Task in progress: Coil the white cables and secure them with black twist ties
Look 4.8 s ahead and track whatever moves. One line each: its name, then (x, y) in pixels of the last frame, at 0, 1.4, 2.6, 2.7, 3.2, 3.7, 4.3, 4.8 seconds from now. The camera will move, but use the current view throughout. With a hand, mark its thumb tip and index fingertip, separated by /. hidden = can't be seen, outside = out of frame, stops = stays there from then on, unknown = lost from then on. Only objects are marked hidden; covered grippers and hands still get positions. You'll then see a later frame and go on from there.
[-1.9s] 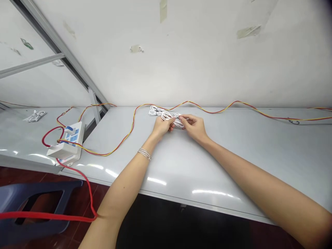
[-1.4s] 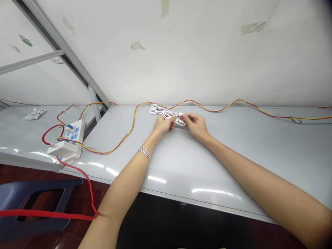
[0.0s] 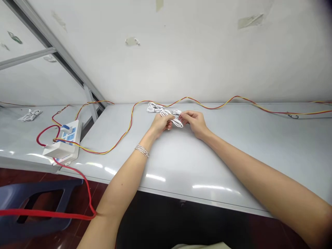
coiled white cable bundle: (173, 119) (170, 113) (177, 113) (177, 114) (176, 113) (175, 116) stops
left hand: (176, 118)/(171, 119) (180, 115)/(176, 115) (184, 117)/(178, 117) (184, 117)/(178, 117) (184, 118)/(178, 118) (183, 121)/(178, 121) (184, 118)/(178, 119) (182, 119)/(176, 120)
right hand: (180, 113)/(180, 118) (176, 116)/(172, 114) (180, 117)/(181, 117) (180, 117)/(181, 117) (179, 117)/(180, 117) stops

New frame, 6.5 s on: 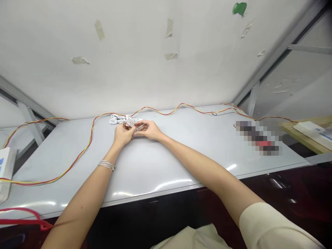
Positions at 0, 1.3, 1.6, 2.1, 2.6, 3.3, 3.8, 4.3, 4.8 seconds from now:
coiled white cable bundle: (131, 123) (132, 124) (132, 124) (133, 123) (137, 127) (138, 124) stops
right hand: (135, 135)/(134, 127) (138, 127)/(137, 126) (139, 127)/(137, 127) (140, 126)/(139, 127) (143, 124)/(141, 125) (141, 124)/(141, 125) (138, 125)/(139, 127) stops

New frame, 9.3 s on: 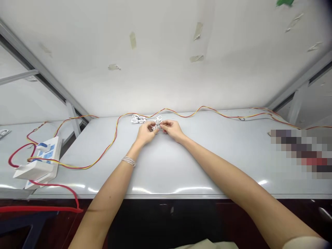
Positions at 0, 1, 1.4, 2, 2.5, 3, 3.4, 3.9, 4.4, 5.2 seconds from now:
left hand: (158, 130)/(157, 125) (159, 126)/(158, 124) (158, 128)/(157, 127) (157, 124)/(154, 124) (155, 121)/(154, 122) (157, 122)/(157, 125) (156, 123)/(158, 126) (155, 122)/(157, 124) (156, 124)/(159, 123) (158, 123)/(155, 134)
right hand: (159, 126)/(160, 126) (158, 125)/(160, 126) (157, 126)/(159, 127) (160, 121)/(159, 123) (158, 125)/(159, 122) (159, 124)/(161, 126) (161, 123)/(162, 125) (160, 120)/(162, 123) (163, 114)/(162, 124) (161, 121)/(163, 127)

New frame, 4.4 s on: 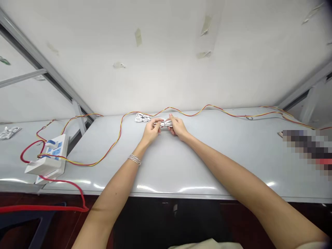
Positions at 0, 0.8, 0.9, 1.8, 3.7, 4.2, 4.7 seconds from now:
left hand: (161, 123)/(164, 122) (162, 122)/(160, 133) (162, 123)/(160, 134) (163, 123)/(162, 126) (163, 126)/(164, 129) (164, 125)/(163, 129) (160, 122)/(162, 126)
right hand: (168, 113)/(166, 123) (166, 120)/(167, 126) (166, 120)/(167, 126) (169, 119)/(168, 125) unknown

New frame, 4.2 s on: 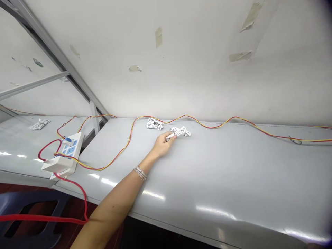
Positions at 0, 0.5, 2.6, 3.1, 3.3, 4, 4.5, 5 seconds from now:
coiled white cable bundle: (177, 133) (175, 130) (174, 133) (175, 131) (172, 132) (168, 129) stops

